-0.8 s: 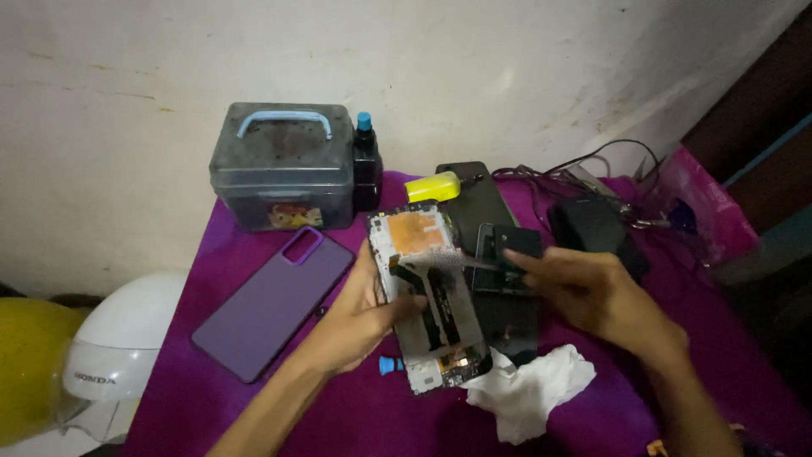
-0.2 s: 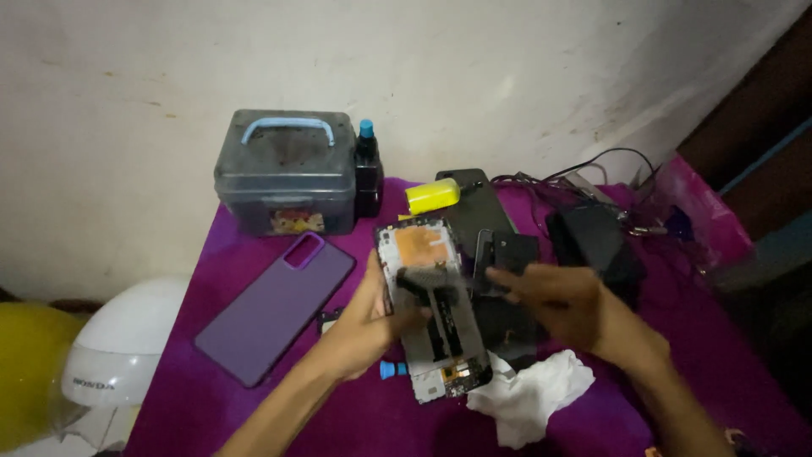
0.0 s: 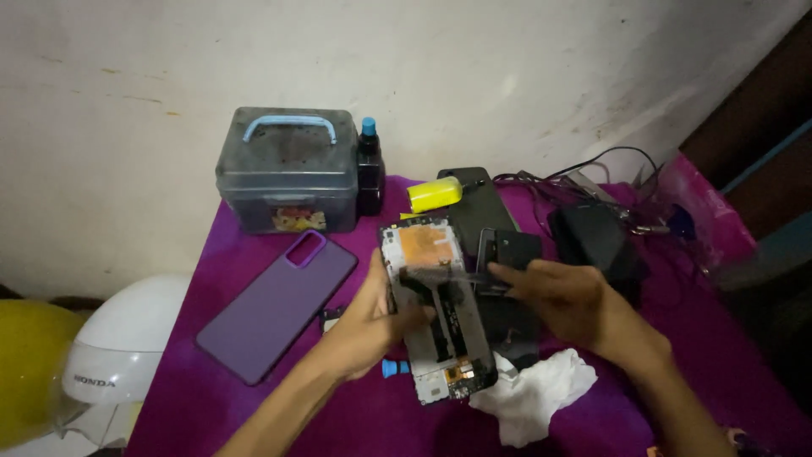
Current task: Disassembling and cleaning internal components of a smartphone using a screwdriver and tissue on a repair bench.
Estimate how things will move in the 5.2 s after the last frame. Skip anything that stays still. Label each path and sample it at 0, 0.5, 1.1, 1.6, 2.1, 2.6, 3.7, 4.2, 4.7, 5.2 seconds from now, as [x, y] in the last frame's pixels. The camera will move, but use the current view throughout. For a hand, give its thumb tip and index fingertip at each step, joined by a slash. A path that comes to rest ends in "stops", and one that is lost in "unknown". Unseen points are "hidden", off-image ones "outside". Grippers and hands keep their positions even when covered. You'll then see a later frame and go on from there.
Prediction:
translucent toothbrush: [475, 279] [480, 284] [486, 299] [478, 302] [475, 312] [478, 302] [471, 321] [485, 337] [480, 294] [474, 288]
left hand: [434, 311]/[409, 237] [434, 318]/[414, 240] [434, 320]/[419, 245] [431, 302]/[428, 245] [392, 253]/[431, 248] [402, 258]/[435, 251] [419, 279]/[430, 251] [415, 279]/[427, 252] [413, 277]/[427, 250] [404, 263]/[428, 255]
right hand: [517, 302]/[495, 268] [523, 303]/[495, 271] [524, 307]/[491, 281] [523, 309]/[488, 281] [529, 324]/[484, 290] [514, 310]/[488, 278] [516, 327]/[483, 299] [521, 337]/[489, 312] [518, 315]/[490, 287] [506, 313]/[480, 282]

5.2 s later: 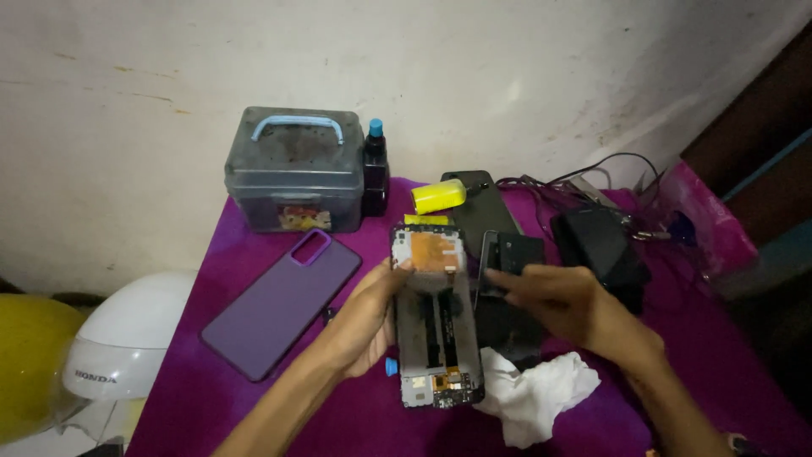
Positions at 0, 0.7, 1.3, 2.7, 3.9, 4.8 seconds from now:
opened smartphone chassis: [436, 315] [435, 314] [431, 311] [420, 282] [430, 289] [414, 298]
translucent toothbrush: [480, 288] [473, 300] [468, 320] [474, 327] [489, 323] [484, 333]
left hand: [411, 262]/[435, 255] [428, 248]/[418, 247] [397, 229]/[425, 236] [387, 226]/[403, 220] [403, 223]/[407, 221] [379, 233]/[410, 237]
right hand: [511, 314]/[486, 283] [503, 317]/[487, 309] [499, 324]/[493, 325] [507, 330]/[483, 318] [515, 328]/[491, 318] [520, 339]/[489, 316]

